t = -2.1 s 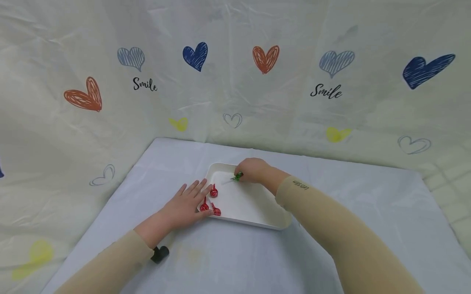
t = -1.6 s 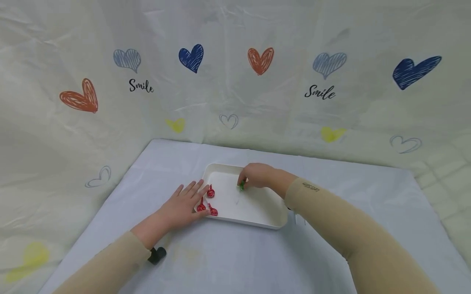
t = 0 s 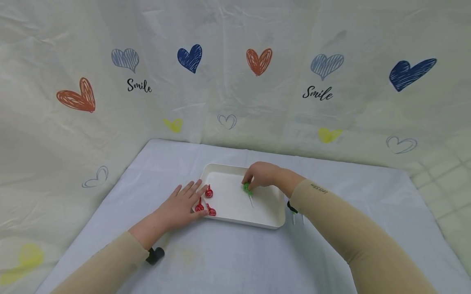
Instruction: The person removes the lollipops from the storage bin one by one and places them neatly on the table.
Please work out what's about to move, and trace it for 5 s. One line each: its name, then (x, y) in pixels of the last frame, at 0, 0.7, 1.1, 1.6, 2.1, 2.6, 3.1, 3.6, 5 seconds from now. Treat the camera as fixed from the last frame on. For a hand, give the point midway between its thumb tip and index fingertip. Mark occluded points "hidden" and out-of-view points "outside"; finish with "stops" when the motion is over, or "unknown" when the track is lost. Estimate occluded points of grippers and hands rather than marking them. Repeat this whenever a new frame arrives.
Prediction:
green lollipop: (247, 189) (260, 180) (287, 184) (331, 200) (334, 208) stops
right hand: (252, 188) (265, 180) (293, 184) (335, 199) (339, 207) (336, 207) (337, 199) (314, 191) (232, 205)

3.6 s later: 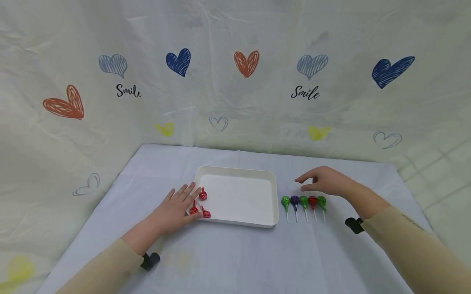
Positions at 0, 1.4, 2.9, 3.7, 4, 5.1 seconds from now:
red lollipop: (206, 214) (206, 214) (223, 207) (233, 203) stops
right hand: (305, 188) (226, 205) (229, 210) (238, 202) (236, 203) (241, 205)

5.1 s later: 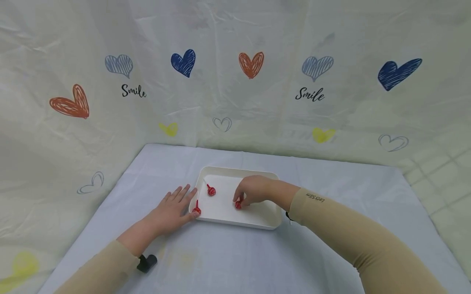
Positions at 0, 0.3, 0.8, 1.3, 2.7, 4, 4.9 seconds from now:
red lollipop: (238, 204) (240, 205) (239, 205) (240, 206) (252, 191) (325, 195) (336, 206)
right hand: (244, 206) (244, 203) (244, 208) (244, 208) (257, 192) (330, 196) (341, 206)

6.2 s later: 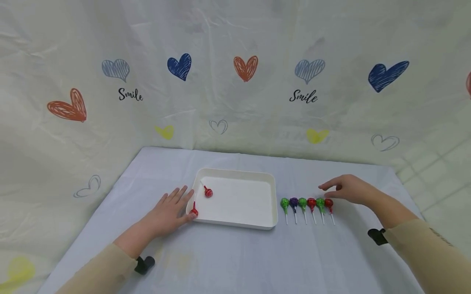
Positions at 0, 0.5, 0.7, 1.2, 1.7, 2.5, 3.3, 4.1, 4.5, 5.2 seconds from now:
red lollipop: (208, 192) (208, 192) (208, 192) (208, 192) (208, 192) (208, 192) (208, 192) (229, 195) stops
right hand: (328, 194) (309, 188) (301, 186) (276, 186) (250, 186) (226, 191) (215, 196) (235, 200) (238, 195) (236, 198)

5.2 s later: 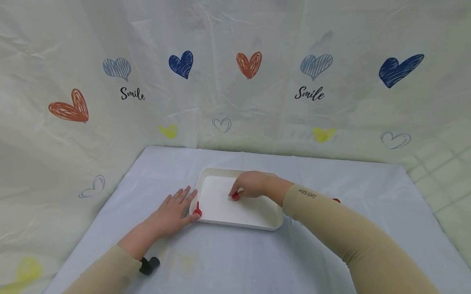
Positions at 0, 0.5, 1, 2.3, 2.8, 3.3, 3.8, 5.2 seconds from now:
red lollipop: (235, 196) (238, 196) (240, 196) (243, 198) (247, 193) (258, 186) (287, 184) (347, 205)
right hand: (240, 198) (245, 199) (244, 196) (248, 199) (252, 192) (264, 185) (293, 185) (352, 205)

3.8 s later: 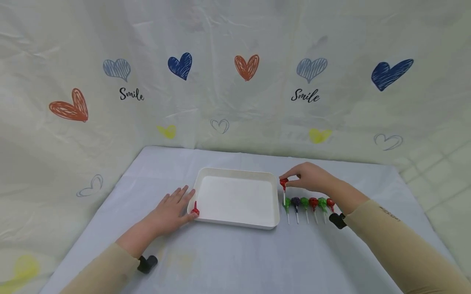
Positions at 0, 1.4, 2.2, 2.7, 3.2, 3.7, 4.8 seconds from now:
red lollipop: (283, 184) (341, 204) stops
right hand: (289, 184) (347, 204) (344, 200) (335, 194) (308, 185) (270, 182) (213, 206)

